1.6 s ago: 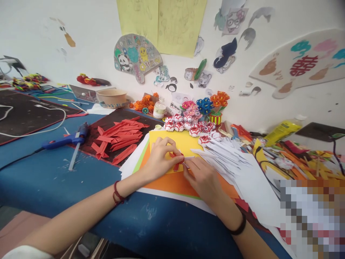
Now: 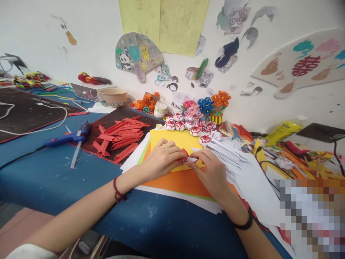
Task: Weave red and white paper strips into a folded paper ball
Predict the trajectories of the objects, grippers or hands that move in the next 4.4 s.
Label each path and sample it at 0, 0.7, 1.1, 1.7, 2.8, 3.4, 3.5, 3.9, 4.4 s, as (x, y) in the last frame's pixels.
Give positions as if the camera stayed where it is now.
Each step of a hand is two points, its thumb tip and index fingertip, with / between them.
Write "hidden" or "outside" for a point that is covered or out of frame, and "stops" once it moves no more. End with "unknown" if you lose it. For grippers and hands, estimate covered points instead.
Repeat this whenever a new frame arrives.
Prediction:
left hand: (185, 161)/(187, 159) (188, 162)/(192, 157) (188, 158)/(192, 156) (189, 158)/(190, 158) (185, 160)/(188, 159) (184, 161)/(184, 163) (183, 162)/(182, 164) (183, 164)/(177, 168) (184, 164)/(182, 163)
right hand: (189, 160)/(190, 159) (194, 159)/(192, 157) (196, 158)/(193, 160) (195, 160)/(193, 163) (193, 160)/(191, 165) (188, 161)/(186, 161) (188, 162)/(185, 161) (190, 166)/(185, 171) (192, 162)/(186, 164)

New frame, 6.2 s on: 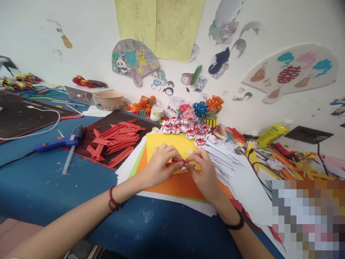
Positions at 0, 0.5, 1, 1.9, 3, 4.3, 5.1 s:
red and white woven paper ball: (183, 165) (181, 162) (179, 161) (181, 161) (182, 157) stops
left hand: (184, 162)/(181, 165) (182, 160)/(180, 165) (178, 154)/(176, 161) (182, 162)/(180, 163) (180, 166)/(179, 160) (179, 169)/(185, 166) (182, 170)/(182, 169)
right hand: (187, 161)/(187, 163) (183, 167)/(183, 172) (184, 168)/(182, 173) (183, 167)/(185, 175) (186, 161)/(184, 164) (188, 161)/(185, 160) (241, 151)/(240, 153)

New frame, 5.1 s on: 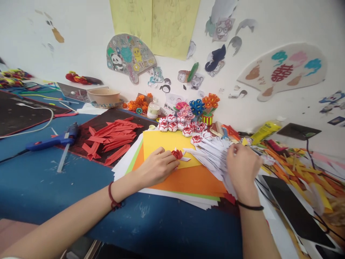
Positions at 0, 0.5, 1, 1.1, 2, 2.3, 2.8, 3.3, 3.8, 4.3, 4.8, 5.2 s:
left hand: (178, 166)/(177, 165) (177, 166)/(178, 165) (177, 159)/(177, 158) (177, 160)/(178, 159) (175, 161)/(178, 162) (178, 161)/(178, 161) (177, 159)/(181, 158) (178, 159)/(179, 159) (175, 160)/(178, 159) (175, 165)/(176, 166) (176, 163)/(174, 165) (177, 163)/(177, 164)
right hand: (234, 147)/(233, 149) (251, 155)/(248, 160) (179, 163)/(176, 162) (180, 161)/(178, 161) (181, 161)/(180, 163) (183, 160)/(182, 164) (186, 161)/(182, 162) (184, 161)/(182, 165) (184, 162)/(180, 161) (187, 164)/(179, 170) (186, 162)/(181, 164) (187, 163)/(181, 165)

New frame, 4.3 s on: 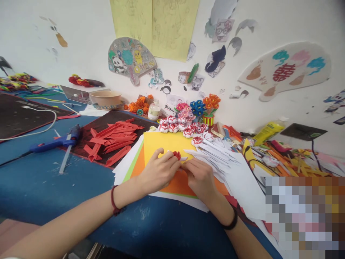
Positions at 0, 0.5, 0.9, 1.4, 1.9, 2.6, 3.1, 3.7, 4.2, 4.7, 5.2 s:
red and white woven paper ball: (177, 157) (178, 156) (179, 157) (180, 162) (178, 162) (177, 156) (179, 160) (175, 163) (173, 165) (173, 163) (175, 158)
left hand: (175, 166)/(177, 168) (177, 164)/(174, 167) (177, 165)/(177, 165) (174, 171)/(178, 173) (173, 160)/(176, 164) (175, 155)/(176, 158) (178, 161)/(176, 162) (179, 161)/(175, 163) (178, 159)/(176, 163) (175, 154)/(174, 159) (172, 150)/(173, 150)
right hand: (187, 166)/(180, 171) (187, 164)/(181, 166) (188, 164)/(182, 166) (187, 167)/(183, 176) (180, 163)/(180, 166) (184, 160)/(187, 161) (180, 167)/(180, 175) (180, 168)/(180, 172) (178, 173)/(176, 180) (179, 172)/(180, 182) (181, 166)/(182, 174)

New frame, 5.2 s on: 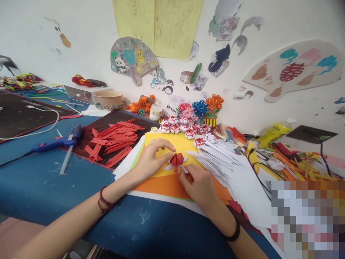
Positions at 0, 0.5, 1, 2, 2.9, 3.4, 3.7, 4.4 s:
left hand: (174, 152)/(175, 152) (178, 165)/(176, 163) (178, 166)/(179, 163) (179, 164)/(179, 162) (179, 164)/(180, 162) (179, 165)/(181, 161) (178, 164)/(182, 161) (178, 165)/(178, 166)
right hand: (182, 169)/(183, 177) (184, 163)/(183, 160) (186, 164)/(182, 164) stops

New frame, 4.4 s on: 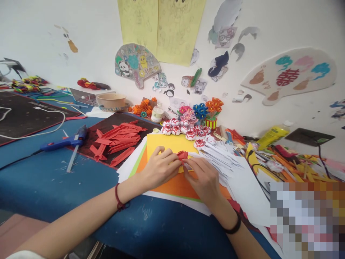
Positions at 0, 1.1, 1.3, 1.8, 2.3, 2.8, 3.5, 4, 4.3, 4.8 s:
red and white woven paper ball: (183, 157) (180, 158) (180, 157) (182, 159) (183, 159) (184, 162) (184, 160) (183, 163) stops
left hand: (179, 164)/(180, 165) (177, 163)/(178, 166) (178, 163)/(178, 165) (180, 159)/(178, 161) (179, 160)/(178, 161) (181, 163)/(180, 165) (183, 161)/(180, 163) (187, 159)/(180, 167) (185, 155)/(181, 164) (182, 154)/(177, 161)
right hand: (187, 165)/(183, 163) (185, 166)/(181, 165) (185, 165)/(182, 166) (182, 165)/(183, 164) (187, 162)/(184, 164) (185, 165)/(185, 167) (184, 165)/(189, 167) (185, 168)/(187, 174) (188, 168)/(188, 177) (185, 172)/(185, 181)

